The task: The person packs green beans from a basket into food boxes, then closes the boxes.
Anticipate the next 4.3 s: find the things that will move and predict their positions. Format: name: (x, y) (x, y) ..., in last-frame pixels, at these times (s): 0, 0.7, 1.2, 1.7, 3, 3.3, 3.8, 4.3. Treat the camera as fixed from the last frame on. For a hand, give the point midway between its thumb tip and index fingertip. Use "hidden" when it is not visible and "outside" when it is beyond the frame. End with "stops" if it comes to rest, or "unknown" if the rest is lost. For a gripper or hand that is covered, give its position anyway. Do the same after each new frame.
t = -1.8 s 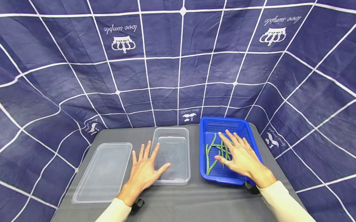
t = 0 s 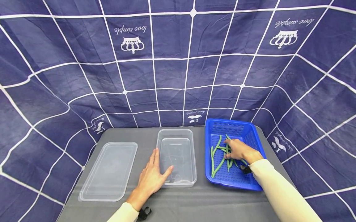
green bean: (228, 155) (227, 154) (227, 154) (229, 154) (185, 132) (178, 133) (174, 136) (175, 140)
right hand: (223, 152) (224, 153) (225, 155) (224, 150) (185, 133) (177, 133) (171, 136) (169, 136)

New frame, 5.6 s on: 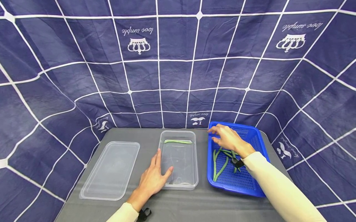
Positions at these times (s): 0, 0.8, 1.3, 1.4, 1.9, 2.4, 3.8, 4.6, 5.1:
green bean: (234, 156) (234, 156) (234, 156) (234, 156) (234, 156) (232, 152) (195, 135) (179, 136) (173, 138)
right hand: (210, 136) (227, 149) (228, 153) (228, 153) (228, 153) (226, 148) (193, 136) (176, 137) (170, 139)

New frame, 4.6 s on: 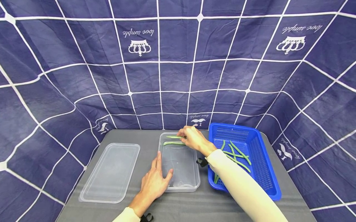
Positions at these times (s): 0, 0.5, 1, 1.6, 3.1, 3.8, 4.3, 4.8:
green bean: (180, 138) (174, 140) (173, 140) (177, 148) stops
right hand: (177, 139) (170, 140) (170, 141) (171, 141) (206, 138) (225, 146) (228, 156) (229, 156)

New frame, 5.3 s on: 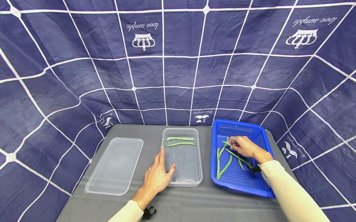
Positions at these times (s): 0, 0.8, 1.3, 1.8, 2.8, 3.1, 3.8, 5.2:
green bean: (235, 147) (231, 142) (227, 139) (215, 135) (188, 135) (181, 137) (176, 140) (181, 148)
right hand: (230, 148) (225, 142) (222, 141) (211, 135) (182, 137) (176, 139) (170, 142) (186, 141)

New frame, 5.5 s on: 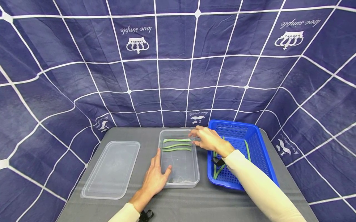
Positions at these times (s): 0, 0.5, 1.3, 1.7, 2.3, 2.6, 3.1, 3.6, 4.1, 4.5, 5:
green bean: (235, 158) (235, 158) (235, 158) (235, 158) (235, 158) (235, 158) (236, 158) (236, 156) (235, 150) (232, 147) (227, 145)
right hand: (189, 142) (199, 140) (218, 141) (223, 147) (228, 152) (229, 155) (230, 156) (232, 155) (232, 150) (228, 149) (222, 146)

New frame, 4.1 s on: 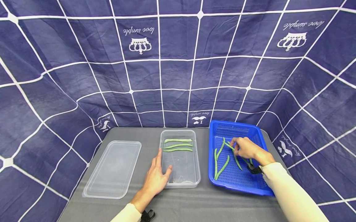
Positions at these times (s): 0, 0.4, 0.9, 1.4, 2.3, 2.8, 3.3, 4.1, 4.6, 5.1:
green bean: (236, 151) (233, 148) (228, 146) (221, 145) (206, 142) (195, 142) (186, 143) (176, 146) (178, 155) (178, 155)
right hand: (234, 151) (230, 149) (223, 147) (217, 145) (202, 144) (192, 143) (182, 144) (172, 147) (173, 148) (182, 145)

